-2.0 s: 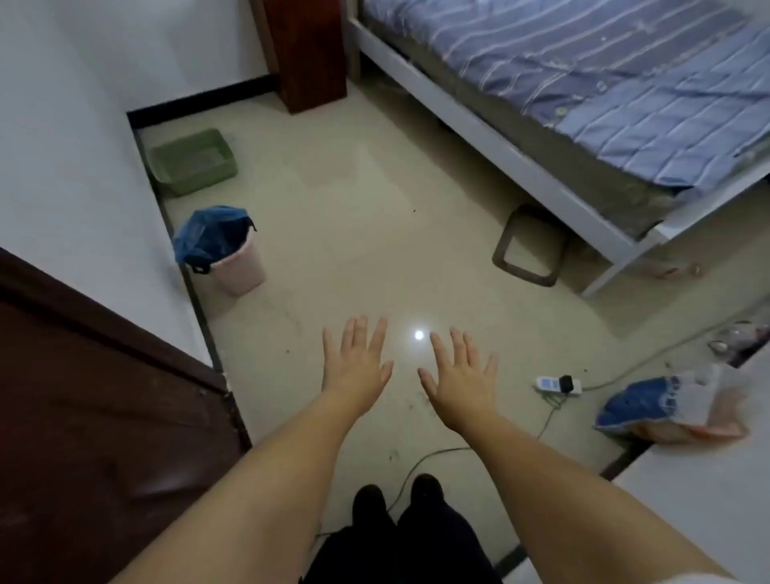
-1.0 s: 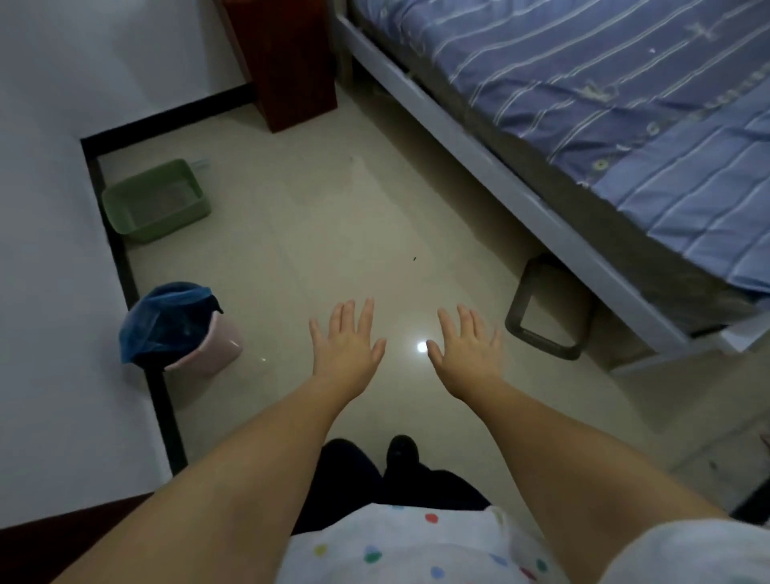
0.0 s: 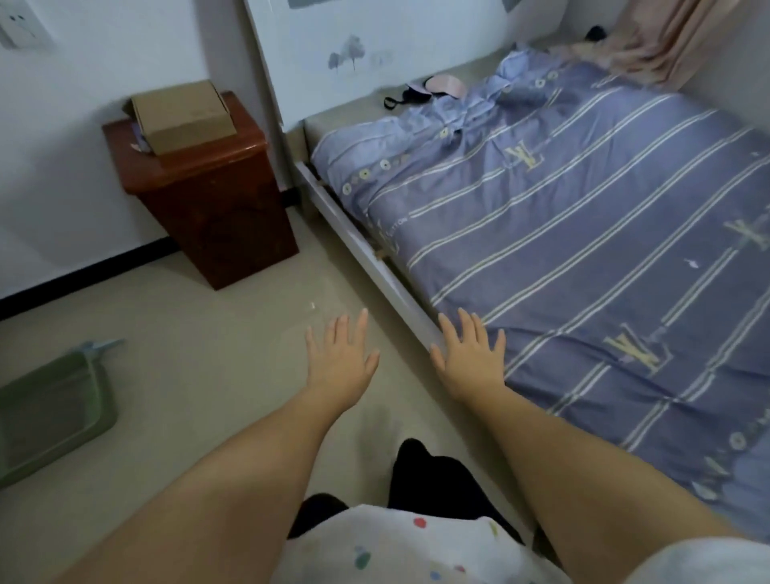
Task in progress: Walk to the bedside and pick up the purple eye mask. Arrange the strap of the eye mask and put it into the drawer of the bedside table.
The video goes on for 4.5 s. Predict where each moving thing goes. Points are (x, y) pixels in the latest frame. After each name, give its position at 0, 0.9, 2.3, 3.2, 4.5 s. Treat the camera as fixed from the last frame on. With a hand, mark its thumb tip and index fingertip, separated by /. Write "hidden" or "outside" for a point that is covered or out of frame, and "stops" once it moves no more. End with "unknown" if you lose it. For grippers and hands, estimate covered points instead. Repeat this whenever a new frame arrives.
purple eye mask: (416, 92) (416, 92) (388, 84) (241, 20) outside
left hand: (375, 346)/(360, 305) (362, 112)/(357, 97) (382, 96)/(381, 100) (236, 18)/(239, 25) outside
right hand: (434, 341)/(445, 313) (402, 123)/(411, 118) (413, 113)/(419, 112) outside/(244, 21) outside

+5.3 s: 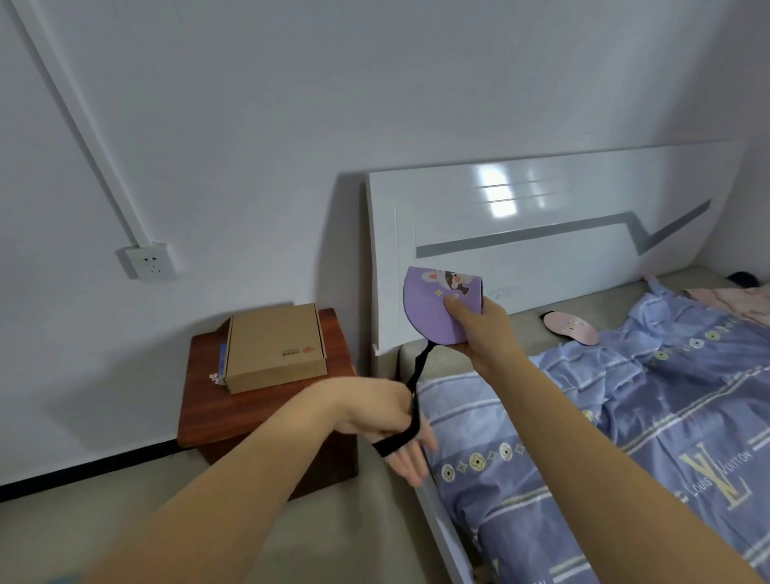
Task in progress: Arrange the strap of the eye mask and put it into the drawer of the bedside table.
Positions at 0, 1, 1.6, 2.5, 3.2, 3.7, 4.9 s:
purple eye mask: (440, 305) (454, 403) (384, 381) (299, 468) (337, 430) (350, 490) (258, 470)
wooden bedside table drawer: (325, 435) (325, 435) (325, 435) (325, 435) (267, 409) (279, 462) (310, 478)
left hand: (430, 426)/(435, 442) (411, 371)/(450, 377) (354, 367)/(379, 358) (256, 450)/(258, 451) (209, 454)/(203, 452) (203, 523)/(201, 503) (233, 470)/(225, 469)
right hand: (445, 297)/(443, 291) (415, 334)/(411, 347) (389, 349)/(385, 358) (298, 441)/(295, 449) (340, 415)/(341, 410) (347, 473)/(344, 470) (273, 448)/(286, 441)

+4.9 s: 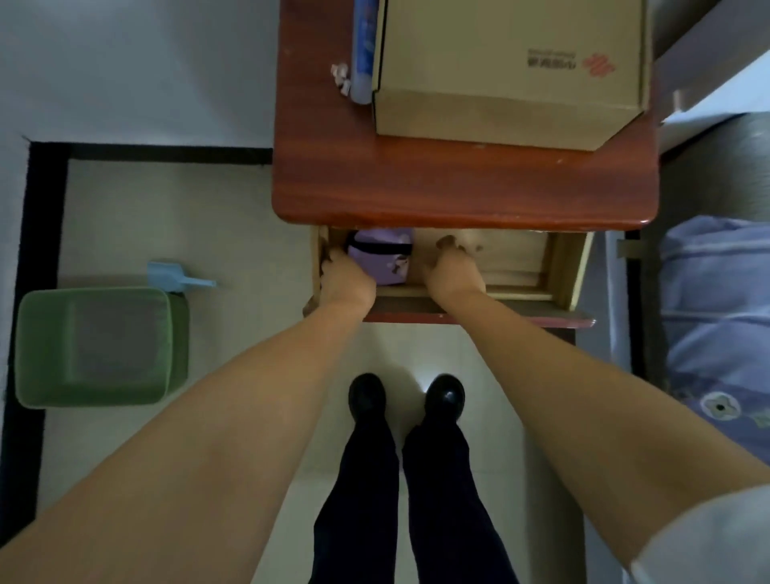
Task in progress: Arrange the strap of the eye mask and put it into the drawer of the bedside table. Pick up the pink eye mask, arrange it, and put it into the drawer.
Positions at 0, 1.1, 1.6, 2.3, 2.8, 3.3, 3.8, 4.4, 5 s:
left hand: (358, 269)/(343, 258) outside outside outside unknown
right hand: (424, 256)/(441, 245) outside outside outside unknown

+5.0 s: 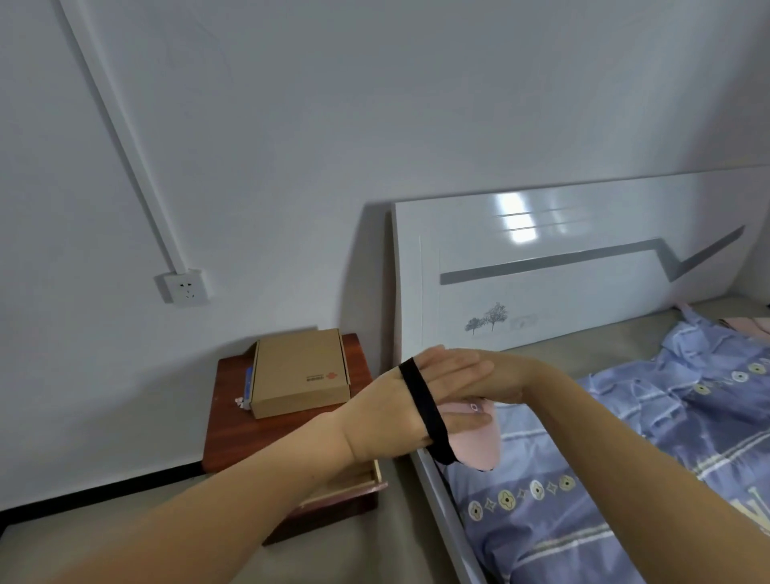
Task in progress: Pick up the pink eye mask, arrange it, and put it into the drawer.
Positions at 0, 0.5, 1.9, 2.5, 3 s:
pink eye mask: (470, 434) (425, 377) (314, 458) (307, 440) (307, 440)
wooden bedside table drawer: (334, 494) (334, 494) (334, 494) (311, 510) (309, 467)
left hand: (466, 404)/(485, 376) (397, 366)/(418, 342) (309, 481)/(312, 482) (273, 528)/(279, 519) (267, 481)/(271, 478)
right hand: (429, 393)/(415, 386) (445, 344)/(433, 351) (341, 471)/(340, 473) (345, 490)/(343, 495) (347, 463)/(347, 458)

